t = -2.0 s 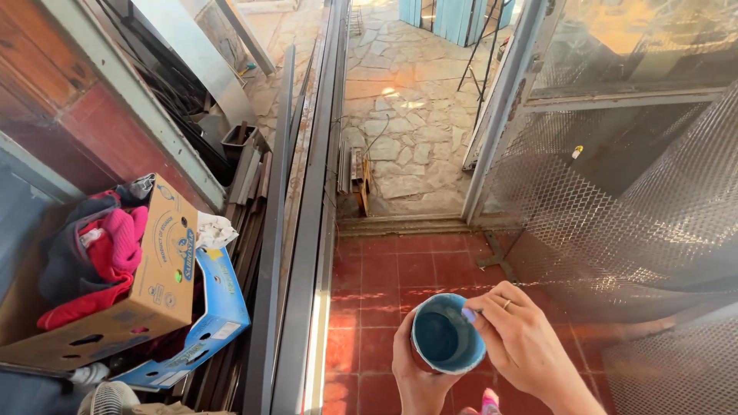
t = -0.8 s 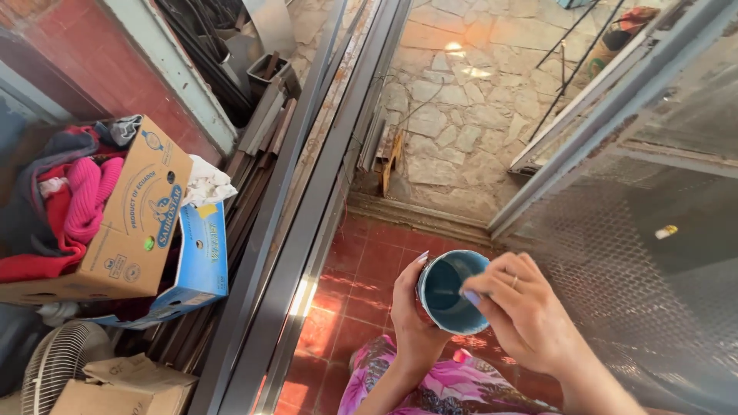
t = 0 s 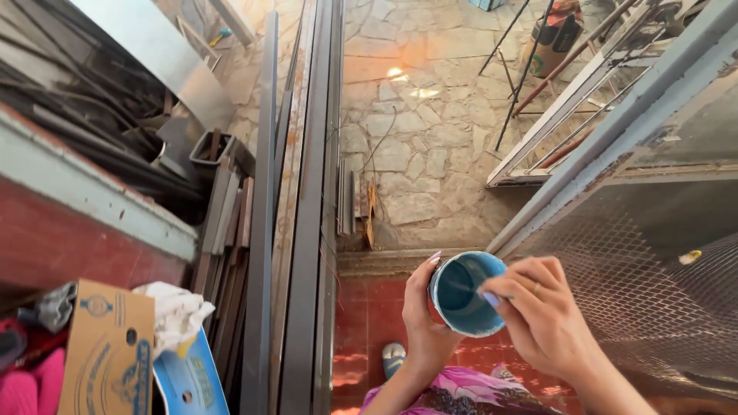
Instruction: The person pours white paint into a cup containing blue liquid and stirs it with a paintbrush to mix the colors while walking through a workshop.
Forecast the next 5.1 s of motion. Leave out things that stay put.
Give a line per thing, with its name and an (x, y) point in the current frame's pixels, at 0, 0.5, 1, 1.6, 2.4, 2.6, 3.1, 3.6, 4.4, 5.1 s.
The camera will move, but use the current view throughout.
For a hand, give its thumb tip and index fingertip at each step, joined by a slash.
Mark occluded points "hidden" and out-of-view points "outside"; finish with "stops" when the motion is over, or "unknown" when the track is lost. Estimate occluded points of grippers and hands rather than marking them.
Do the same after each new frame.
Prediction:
cup of blue paint: (469, 294) (458, 241) (479, 169) (487, 137) (457, 126) (455, 131) (448, 136) (448, 144) stops
thin paintbrush: (477, 293) (460, 233) (493, 132) (498, 105) (465, 92) (470, 88) (458, 102) (453, 102) (466, 108) (459, 99)
left hand: (477, 304)/(434, 262) (462, 249)/(427, 211) (488, 183)/(446, 147) (490, 149)/(453, 121) (475, 141)/(431, 114) (472, 146)/(429, 119) (465, 155)/(423, 124) (467, 160)/(422, 133) stops
right hand: (492, 297)/(483, 296) (473, 234)/(467, 237) (513, 130)/(506, 136) (515, 105)/(508, 110) (472, 89)/(469, 93) (472, 79)/(471, 87) (455, 95)/(456, 105) (451, 101)/(452, 105) (464, 99)/(466, 108) (462, 95)/(460, 104)

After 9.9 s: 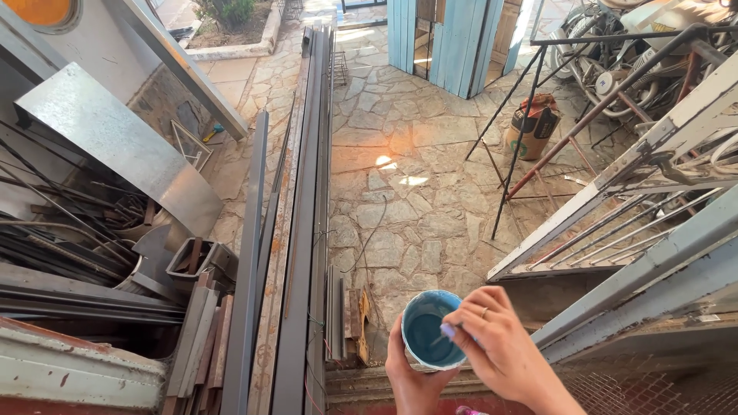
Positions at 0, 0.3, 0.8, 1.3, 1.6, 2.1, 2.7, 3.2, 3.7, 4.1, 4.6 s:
cup of blue paint: (435, 331) (433, 330) (440, 330) (533, 354) outside outside hidden hidden hidden hidden hidden
thin paintbrush: (443, 335) (441, 334) (449, 319) (563, 369) outside outside hidden hidden hidden hidden hidden
left hand: (462, 353)/(405, 312) (460, 352)/(404, 312) (463, 355)/(406, 313) (559, 398)/(511, 326) outside outside unknown
right hand: (441, 330)/(444, 330) (439, 332)/(440, 332) (452, 318)/(454, 318) (567, 364)/(564, 371) outside outside unknown

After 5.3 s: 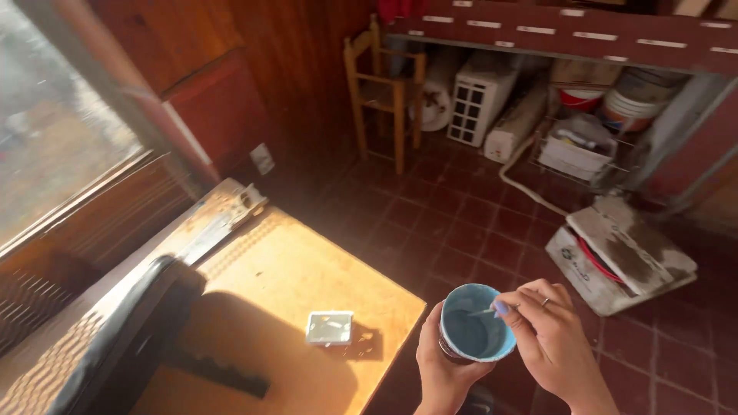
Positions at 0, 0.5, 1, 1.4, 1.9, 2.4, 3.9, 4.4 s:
cup of blue paint: (476, 324) (581, 176) (554, 98) (536, 52) (542, 25) (547, 3) outside outside
thin paintbrush: (487, 311) (598, 161) (562, 66) (549, 16) (553, 23) (558, 3) outside outside
brown-backed 3M sandpaper sheet: hidden outside outside outside outside outside (602, 10) (610, 9)
black sandpaper sheet: hidden outside outside outside outside (604, 16) (565, 4) (565, 4)
left hand: (496, 357)/(448, 304) (594, 198)/(557, 164) (569, 108)/(535, 95) (546, 61)/(517, 49) (554, 31)/(526, 23) (558, 9)/(534, 0) outside (603, 0)/outside
right hand: (503, 308)/(496, 312) (600, 149)/(596, 156) (565, 57)/(562, 69) (552, 6)/(549, 19) outside outside/(618, 2) outside outside

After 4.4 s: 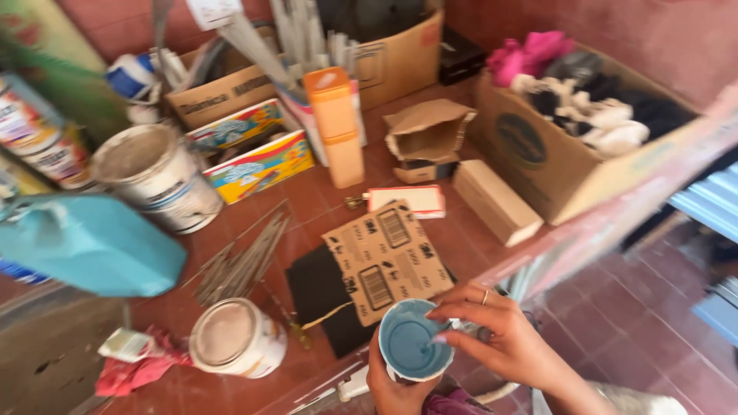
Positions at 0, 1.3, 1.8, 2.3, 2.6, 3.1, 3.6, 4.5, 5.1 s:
cup of blue paint: (415, 341) outside outside outside outside outside hidden hidden hidden
thin paintbrush: (434, 338) outside outside outside outside hidden hidden hidden hidden
left hand: (446, 362)/(384, 324) outside/(546, 367) outside outside outside outside unknown
right hand: (439, 338)/(429, 319) outside outside outside outside unknown

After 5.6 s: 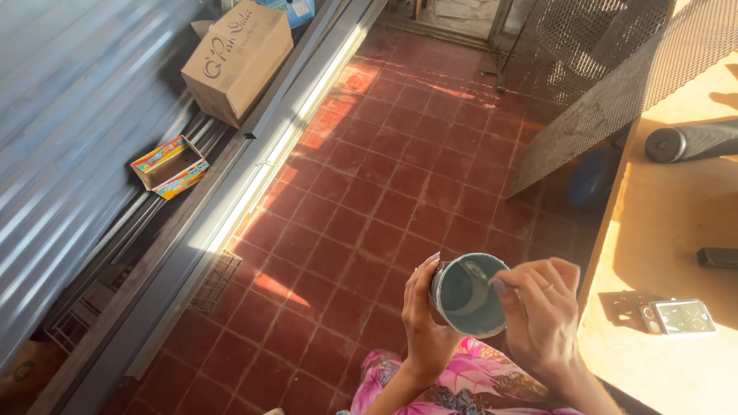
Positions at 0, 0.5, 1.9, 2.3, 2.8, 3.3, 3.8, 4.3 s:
cup of blue paint: (473, 296) (469, 244) (403, 50) (426, 10) outside outside outside outside
thin paintbrush: (485, 281) (482, 223) (408, 17) outside outside outside outside outside
left hand: (479, 305)/(434, 264) (482, 259)/(437, 217) (410, 62)/(381, 34) (432, 19)/outside (438, 4)/outside outside outside outside
right hand: (500, 281)/(497, 287) (494, 227)/(491, 233) (412, 13)/(413, 21) outside outside outside outside outside

